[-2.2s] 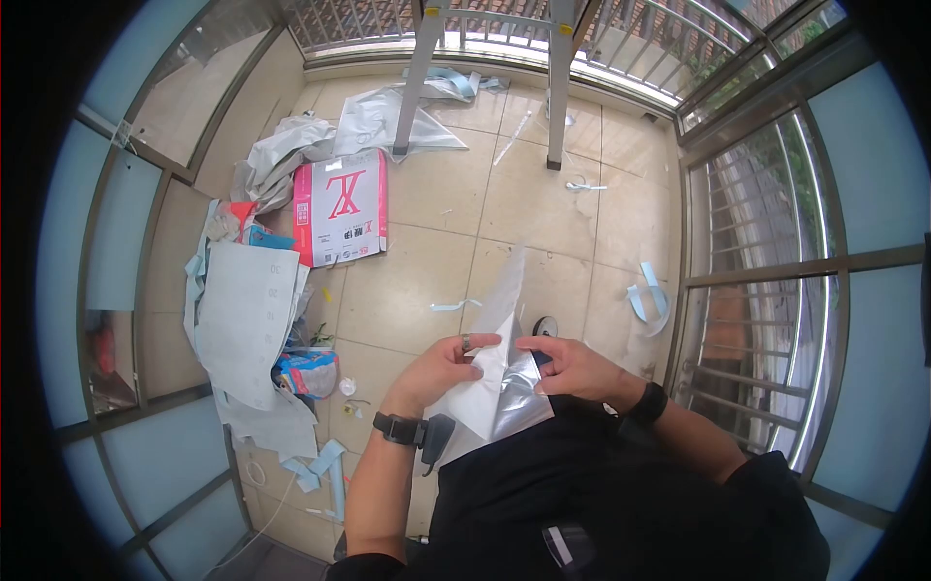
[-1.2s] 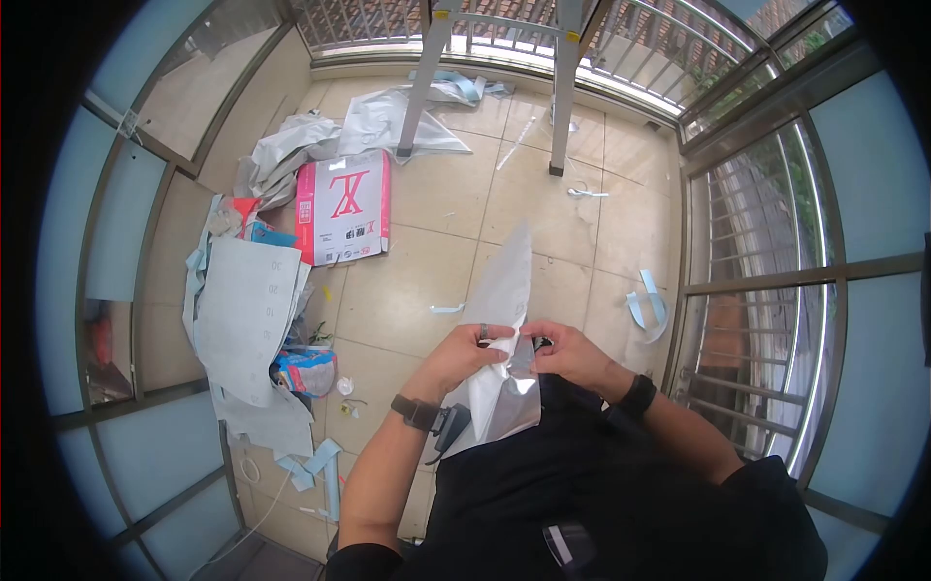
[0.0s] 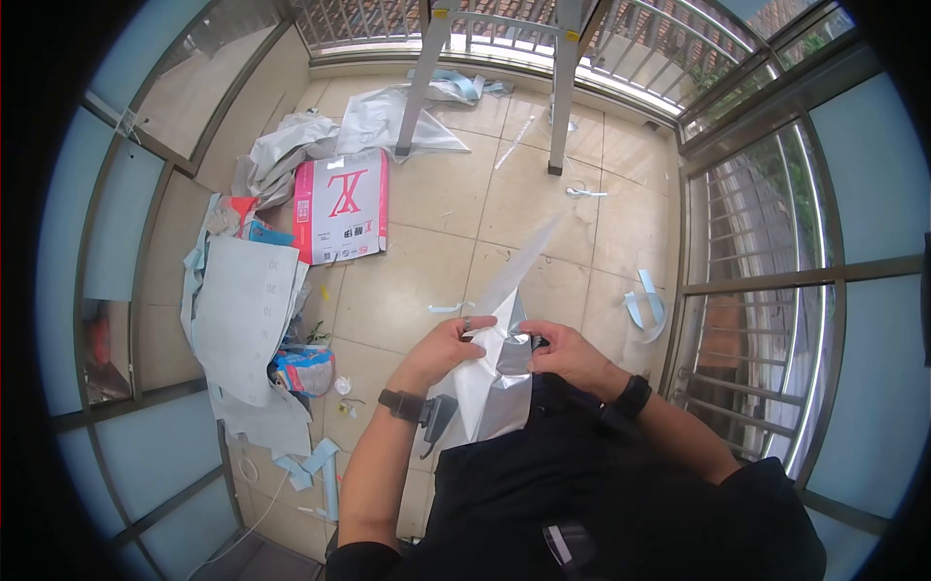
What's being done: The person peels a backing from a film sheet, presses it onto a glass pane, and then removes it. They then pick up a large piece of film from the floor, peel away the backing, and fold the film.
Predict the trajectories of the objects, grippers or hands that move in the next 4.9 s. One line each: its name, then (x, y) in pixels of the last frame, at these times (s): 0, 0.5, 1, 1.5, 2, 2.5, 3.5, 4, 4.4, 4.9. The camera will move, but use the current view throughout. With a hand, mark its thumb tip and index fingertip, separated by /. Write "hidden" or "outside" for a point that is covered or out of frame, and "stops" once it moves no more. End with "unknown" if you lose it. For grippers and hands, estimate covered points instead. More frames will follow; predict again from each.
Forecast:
light blue film sheet with translucent white backing: (495, 360) (498, 360) (503, 341) (504, 351) (500, 365) (495, 360) (483, 362) (478, 361) (473, 364) (463, 364)
left hand: (485, 353)/(497, 325) (499, 345)/(507, 326) (486, 374)/(505, 349) (481, 402)/(497, 376) (478, 417)/(487, 359) (471, 408)/(476, 354) (468, 399)/(465, 345) (468, 399)/(458, 341) (467, 394)/(456, 336) (456, 386)/(443, 336)
right hand: (532, 363)/(517, 333) (527, 346)/(518, 321) (532, 352)/(522, 326) (535, 360)/(528, 325) (529, 359)/(518, 323) (531, 365)/(517, 315) (525, 363)/(512, 334) (509, 367)/(497, 351) (505, 372)/(496, 370) (514, 384)/(489, 352)

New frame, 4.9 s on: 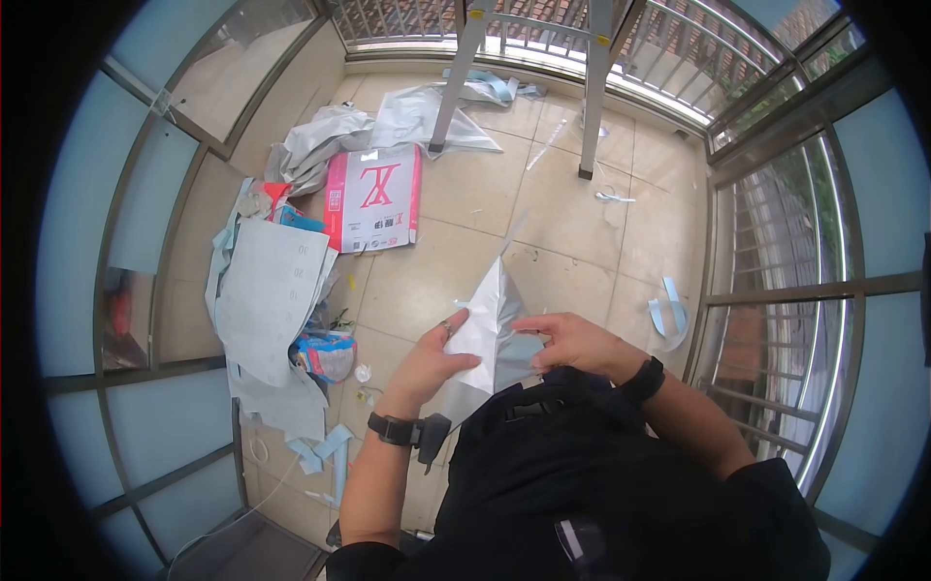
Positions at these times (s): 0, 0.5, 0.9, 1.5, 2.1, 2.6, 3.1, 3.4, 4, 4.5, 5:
light blue film sheet with translucent white backing: (487, 341) (500, 356) (517, 341) (533, 336) (539, 332) (538, 331) (546, 316) (556, 295) (570, 254) stops
left hand: (478, 362)/(469, 315) (498, 342)/(498, 334) (529, 296)/(527, 299) (530, 290)/(536, 297) (541, 294)/(545, 296) (535, 293)/(540, 283) (547, 294)/(553, 280) (555, 275)/(561, 265) (565, 230)/(570, 218) (565, 230)/(576, 218) (560, 233)/(567, 215)
right hand: (536, 362)/(513, 331) (535, 386)/(508, 350) (552, 387)/(526, 351) (558, 358)/(548, 351) (554, 313)/(553, 288) (560, 317)/(549, 279) (571, 319)/(565, 287) (583, 293)/(571, 260) (600, 248)/(582, 224) (597, 249)/(576, 216) (601, 253)/(584, 224)

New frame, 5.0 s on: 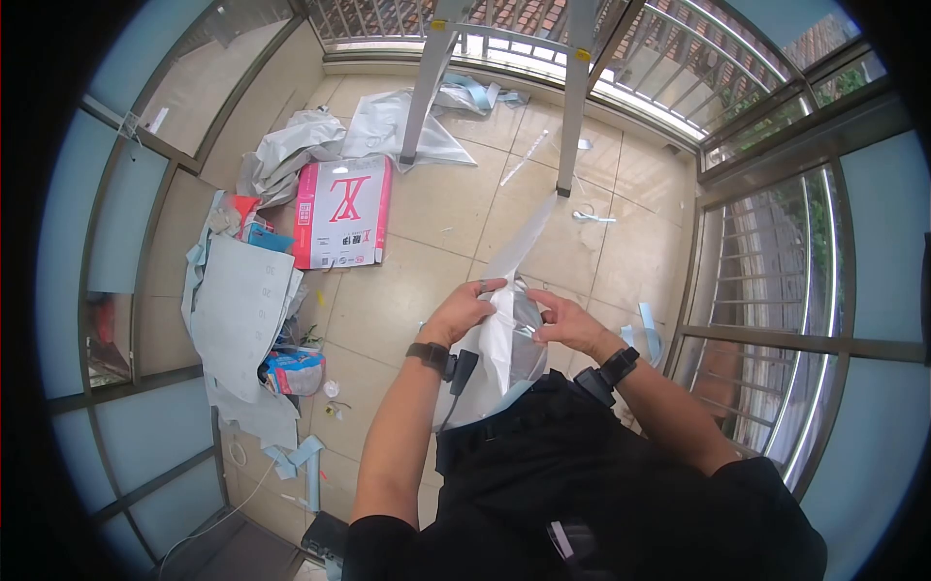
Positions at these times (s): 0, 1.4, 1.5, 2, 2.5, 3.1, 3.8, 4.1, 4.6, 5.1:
light blue film sheet with translucent white backing: (505, 334) (525, 334) (525, 334) (517, 341) (514, 340) (517, 336) (522, 341) (525, 341) stops
left hand: (493, 312)/(507, 285) (517, 338)/(532, 313) (515, 336)/(530, 312) (505, 336)/(520, 313) (514, 326)/(529, 302) (511, 324)/(533, 300) (517, 335)/(536, 316) (532, 324)/(534, 315) (532, 324)/(546, 311) (528, 321)/(540, 304)
right hand: (536, 339)/(524, 297) (545, 311)/(548, 289) (545, 316)/(543, 289) (545, 329)/(537, 292) (545, 335)/(537, 300) (542, 336)/(533, 298) (551, 331)/(547, 312) (545, 334)/(546, 314) (546, 329)/(549, 326) (554, 321)/(552, 324)

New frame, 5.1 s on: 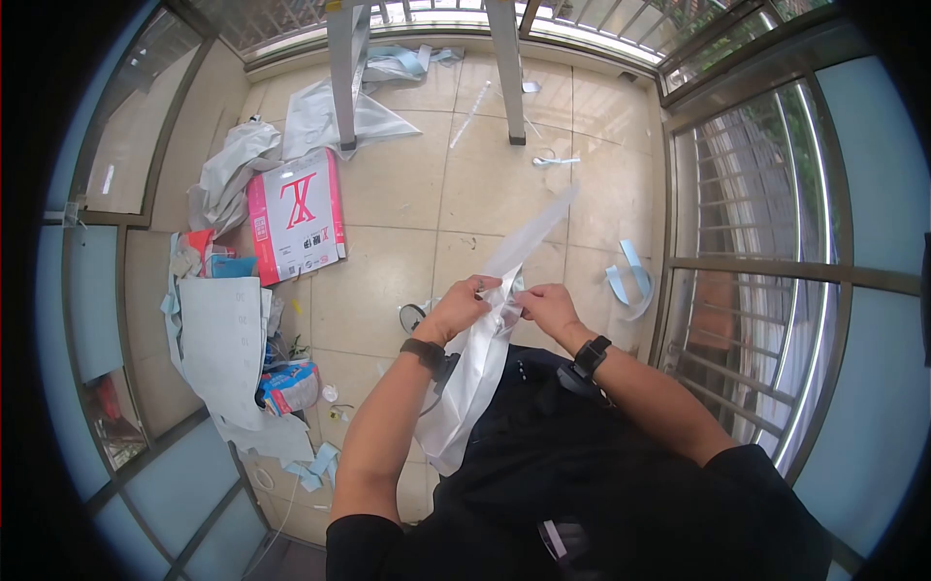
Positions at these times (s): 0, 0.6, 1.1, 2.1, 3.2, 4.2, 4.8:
light blue film sheet with translucent white backing: (492, 322) (491, 319) (491, 324) (479, 326) (487, 318) (475, 316) (465, 232)
left hand: (487, 307)/(498, 284) (485, 305)/(498, 281) (484, 313)/(498, 286) (470, 318)/(488, 285) (483, 297)/(497, 269) (474, 286)/(484, 268) (448, 178)/(465, 154)
right hand: (517, 300)/(516, 303) (518, 305)/(517, 282) (519, 297)/(517, 284) (518, 309)/(514, 277) (522, 294)/(522, 282) (503, 282)/(497, 259) (487, 162)/(476, 131)

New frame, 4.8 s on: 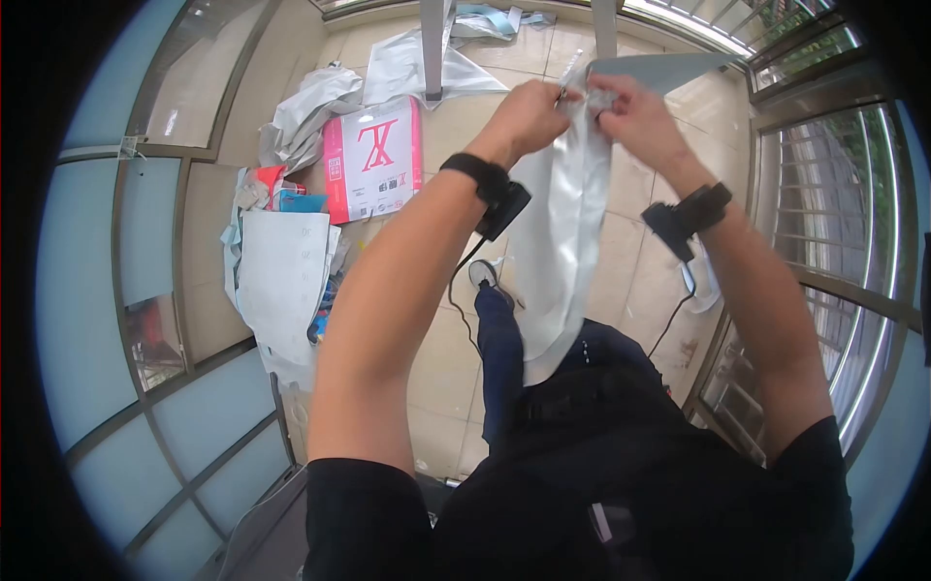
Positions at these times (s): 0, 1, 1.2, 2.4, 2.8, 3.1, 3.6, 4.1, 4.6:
light blue film sheet with translucent white backing: (570, 182) (492, 184) (470, 192) (439, 268) (374, 223) (415, 250) (382, 257) (384, 294) (468, 322)
left hand: (560, 124)/(577, 104) (475, 151)/(499, 124) (451, 154)/(476, 125) (413, 221)/(440, 193) (353, 189)/(378, 153) (391, 219)/(422, 195) (336, 196)/(363, 172) (356, 267)/(379, 243) (451, 283)/(472, 250)
right hand: (602, 114)/(591, 83) (520, 147)/(512, 113) (497, 153)/(490, 117) (446, 217)/(446, 184) (386, 193)/(396, 150) (435, 223)/(440, 188) (360, 196)/(375, 163) (386, 263)/(394, 232) (480, 277)/(481, 241)

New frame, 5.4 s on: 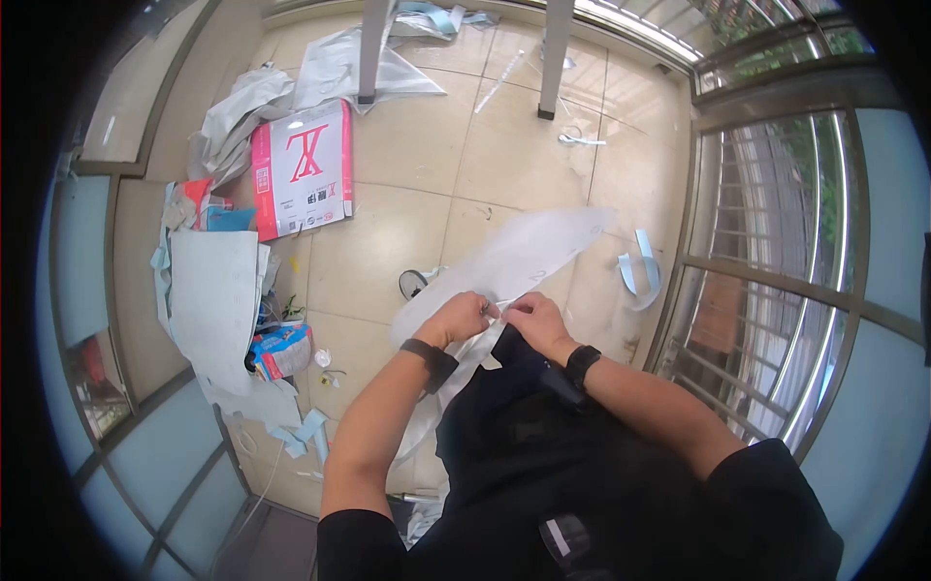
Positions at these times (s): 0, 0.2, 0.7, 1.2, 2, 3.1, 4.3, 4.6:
light blue film sheet with translucent white backing: (498, 290) (504, 292) (506, 305) (495, 321) (502, 324) (510, 316) (525, 314) (529, 307)
left hand: (482, 324)/(492, 317) (493, 327)/(503, 321) (490, 320)/(512, 308) (482, 333)/(503, 310) (497, 326)/(505, 314) (512, 300)/(507, 304) (527, 289)/(520, 289) (528, 286)/(520, 286)
right hand: (509, 320)/(514, 300) (520, 314)/(525, 301) (526, 310)/(530, 295) (520, 317)/(521, 310) (523, 322)/(524, 307) (537, 319)/(524, 289) (552, 323)/(528, 292) (556, 319)/(541, 286)

